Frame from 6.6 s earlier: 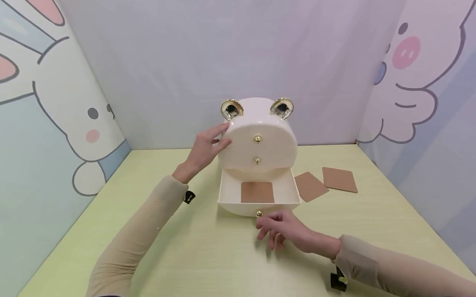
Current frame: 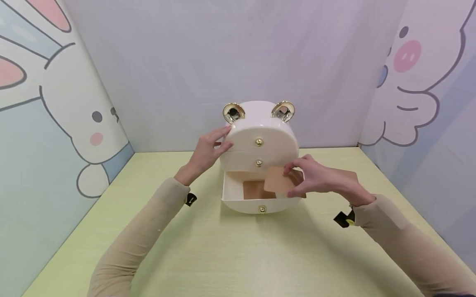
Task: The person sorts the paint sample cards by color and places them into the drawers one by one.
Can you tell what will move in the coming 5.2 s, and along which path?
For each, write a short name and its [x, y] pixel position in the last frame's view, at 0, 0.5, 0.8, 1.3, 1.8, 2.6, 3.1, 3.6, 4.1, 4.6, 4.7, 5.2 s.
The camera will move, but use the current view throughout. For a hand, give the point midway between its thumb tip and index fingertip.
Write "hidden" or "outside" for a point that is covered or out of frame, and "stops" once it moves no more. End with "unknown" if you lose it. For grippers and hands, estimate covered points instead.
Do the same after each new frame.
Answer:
brown square sample card: hidden [273, 185] [272, 184] [260, 189] [260, 189] [260, 189] [260, 189] [260, 189] [260, 189] [260, 189] [260, 189] hidden
brown square sample card: [347, 177] [347, 177] [347, 177] [347, 177] [342, 179] [343, 183] [335, 175] [324, 173] [307, 179] [286, 183] [282, 183] [257, 185]

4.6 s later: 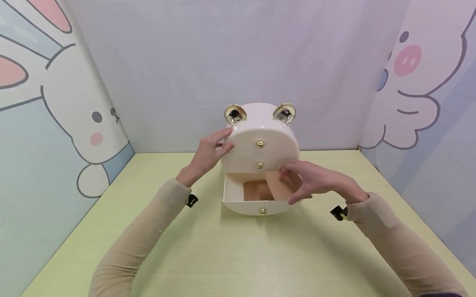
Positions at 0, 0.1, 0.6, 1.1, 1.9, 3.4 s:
brown square sample card: [287, 186] [283, 186] [258, 187] [258, 187] [258, 187] hidden
cream drawer with gold knob: [263, 198] [263, 198] [263, 198] [262, 198] [262, 193] [259, 179]
right hand: [287, 193] [284, 194] [277, 194] [259, 227] [255, 213] [253, 189]

